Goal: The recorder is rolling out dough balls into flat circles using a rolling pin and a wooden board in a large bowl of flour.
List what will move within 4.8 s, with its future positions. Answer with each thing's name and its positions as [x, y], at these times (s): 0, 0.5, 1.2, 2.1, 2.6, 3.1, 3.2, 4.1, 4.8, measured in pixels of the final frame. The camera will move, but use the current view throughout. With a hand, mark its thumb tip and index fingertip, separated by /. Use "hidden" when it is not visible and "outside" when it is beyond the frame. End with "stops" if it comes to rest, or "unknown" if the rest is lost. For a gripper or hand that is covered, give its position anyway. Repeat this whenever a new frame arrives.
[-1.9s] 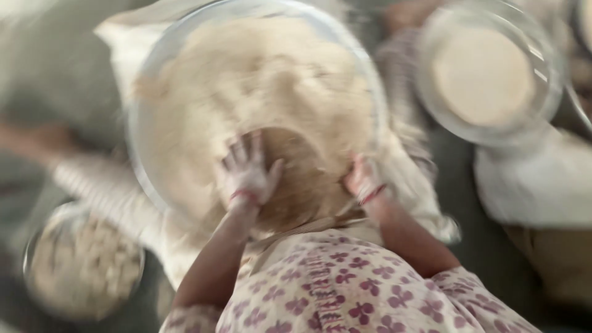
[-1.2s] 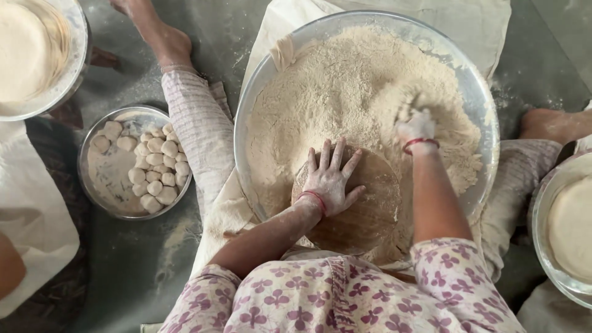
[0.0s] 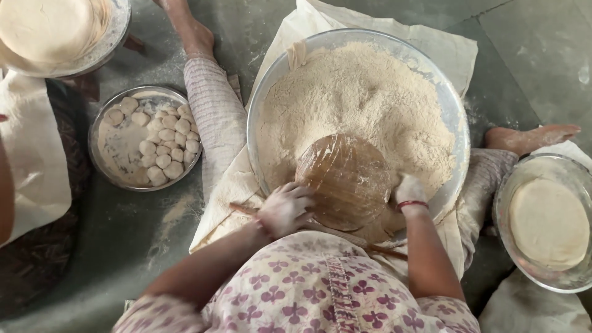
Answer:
wooden rolling pin: [319, 231] [326, 217] [342, 175] [347, 197] [348, 173] [345, 172] [348, 146] [325, 220] [362, 153]
dough piece / flatbread: hidden hidden [355, 168] [355, 168] [355, 168] [355, 168] [355, 168] [361, 186] [359, 164]
left hand: [311, 219]/[313, 202] [290, 225]/[284, 214] [307, 164]/[305, 135] [321, 178]/[321, 143] [323, 159]/[323, 119] [319, 153]/[317, 120] [327, 117]/[320, 86] [289, 224]/[292, 207] [340, 123]/[334, 89]
right hand: [401, 177]/[396, 177] [326, 153]/[336, 129] [394, 161]/[403, 147] [403, 181]/[407, 189] [403, 174]/[410, 179] [400, 180]/[406, 189] [402, 157]/[409, 163] [346, 175]/[353, 144] [420, 143]/[440, 128]

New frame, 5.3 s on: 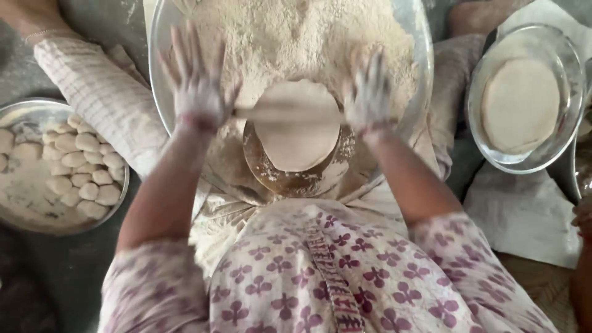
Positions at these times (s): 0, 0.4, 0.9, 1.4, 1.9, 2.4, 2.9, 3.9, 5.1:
wooden rolling pin: [289, 115] [282, 171] [297, 194] [261, 106] [276, 169] [280, 144] [287, 162] [288, 129] [307, 190]
dough piece / flatbread: [296, 125] [277, 125] [270, 146] [264, 130] [282, 122] [294, 116] [294, 116] [294, 116] [274, 141]
left hand: [242, 81]/[219, 36] [242, 188]/[244, 168] [250, 212]/[253, 195] [199, 83]/[163, 41] [240, 186]/[239, 164] [234, 148]/[208, 113] [251, 175]/[242, 142] [238, 113]/[219, 77] [317, 180]/[298, 167]
right hand: [344, 85]/[361, 53] [268, 127]/[259, 90] [262, 161]/[242, 129] [327, 53]/[347, 16] [307, 143]/[305, 114] [340, 114]/[351, 80] [339, 126]/[346, 99] [353, 121]/[364, 97] [288, 155]/[284, 149]

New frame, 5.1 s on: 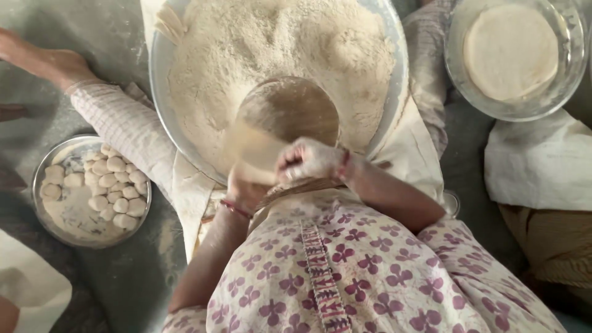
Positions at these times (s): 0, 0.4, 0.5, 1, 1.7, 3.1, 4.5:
round wooden board: [289, 125] [289, 125] [289, 125] [271, 146] [225, 107] [302, 155] [300, 145]
dough piece / flatbread: [257, 153] [380, 123] [447, 122] [523, 58] [491, 65] stops
left hand: [305, 181]/[289, 173] [348, 172]/[351, 143] [331, 172]/[335, 143] [242, 154]/[218, 135] [162, 121]/[174, 111] [285, 130]/[258, 99] [286, 121]/[258, 96]
right hand: [283, 164]/[279, 159] [365, 123]/[353, 109] [398, 117]/[392, 99] [500, 56]/[530, 41] [314, 149]/[312, 142] [303, 25]/[312, 16] [264, 83]/[267, 70]

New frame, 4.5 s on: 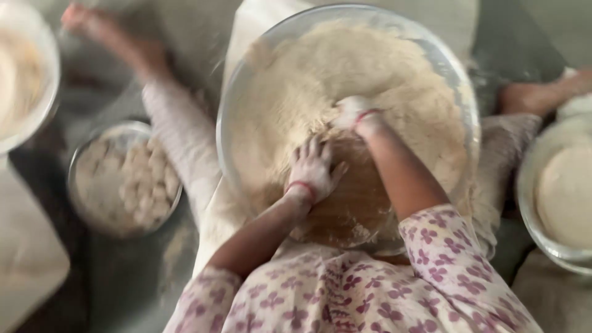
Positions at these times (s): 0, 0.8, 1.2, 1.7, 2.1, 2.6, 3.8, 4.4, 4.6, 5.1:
round wooden board: [344, 192] [343, 172] stops
steel plate of dough balls: [125, 179] [136, 178] [165, 228] [168, 234] [167, 225] stops
handful of dough balls: hidden hidden hidden hidden [164, 218] [252, 169] hidden hidden hidden hidden
small dough ball: hidden hidden hidden hidden hidden hidden hidden [341, 145] [353, 155] [336, 173]
left hand: [347, 167]/[331, 137] [165, 152]/[147, 140] [186, 220]/[182, 196] [192, 247]/[203, 205] [178, 227]/[171, 206] [252, 184]/[248, 154] [294, 194]/[293, 156] [299, 172]/[291, 146] [303, 192]/[308, 167] [308, 139]/[344, 141]
right hand: [335, 128]/[340, 117] [342, 146]/[352, 123] [340, 149]/[351, 126] [338, 147]/[349, 125] [338, 145]/[348, 123] [321, 164]/[324, 143] [283, 215]/[276, 174] [346, 140]/[338, 128] [350, 162]/[349, 151] [307, 172]/[309, 134]

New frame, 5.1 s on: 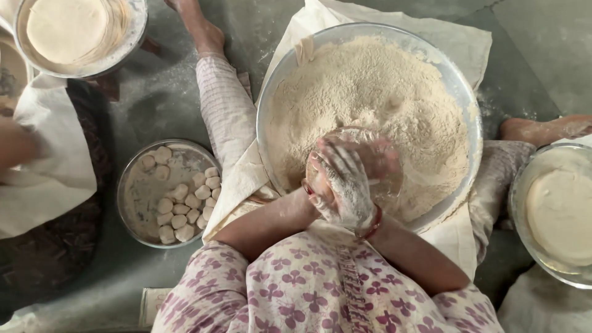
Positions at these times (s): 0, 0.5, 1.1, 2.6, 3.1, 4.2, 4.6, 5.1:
small dough ball: [357, 167] [334, 186] [420, 115] stops
small dough ball: hidden hidden hidden [300, 162] hidden [342, 174] hidden hidden
left hand: [345, 126]/[375, 136] [332, 138]/[369, 140] [331, 166]/[342, 154] [300, 155]/[306, 150] [337, 152]/[361, 149] [164, 161]/[167, 156] [185, 187]/[175, 177] [225, 198]/[220, 169]
right hand: [342, 155]/[351, 120] [335, 172]/[323, 152] [381, 166]/[390, 160] [361, 176]/[357, 150] [320, 171]/[322, 141] [344, 166]/[342, 161] [342, 162]/[344, 139] [348, 159]/[359, 133]

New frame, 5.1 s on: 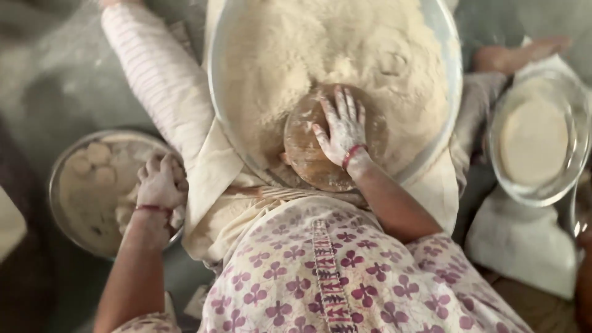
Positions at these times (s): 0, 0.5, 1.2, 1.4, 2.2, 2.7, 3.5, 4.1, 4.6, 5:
handful of dough balls: hidden [158, 166] [273, 130] [354, 147] [316, 145] hidden hidden hidden hidden hidden
small dough ball: hidden hidden hidden hidden hidden hidden [338, 140] [338, 140] [367, 156] hidden
small dough ball: hidden hidden hidden hidden hidden hidden [309, 126] [322, 116] [334, 107] [334, 107]
left hand: [184, 186]/[171, 153] [185, 187]/[161, 155] [273, 149]/[279, 117] [334, 165]/[357, 137] [332, 129]/[341, 80] [292, 122]/[335, 103] [313, 126]/[313, 120] [336, 88]/[327, 58] [371, 132]/[369, 98] [363, 143]/[353, 101]
right hand: [317, 126]/[326, 93] [318, 129]/[325, 100] [394, 73]/[392, 61] [387, 79]/[385, 57] [339, 144]/[352, 83] [315, 185]/[324, 125] [353, 107]/[359, 98] [360, 96]/[369, 70] [412, 134]/[425, 112] [338, 162]/[355, 125]

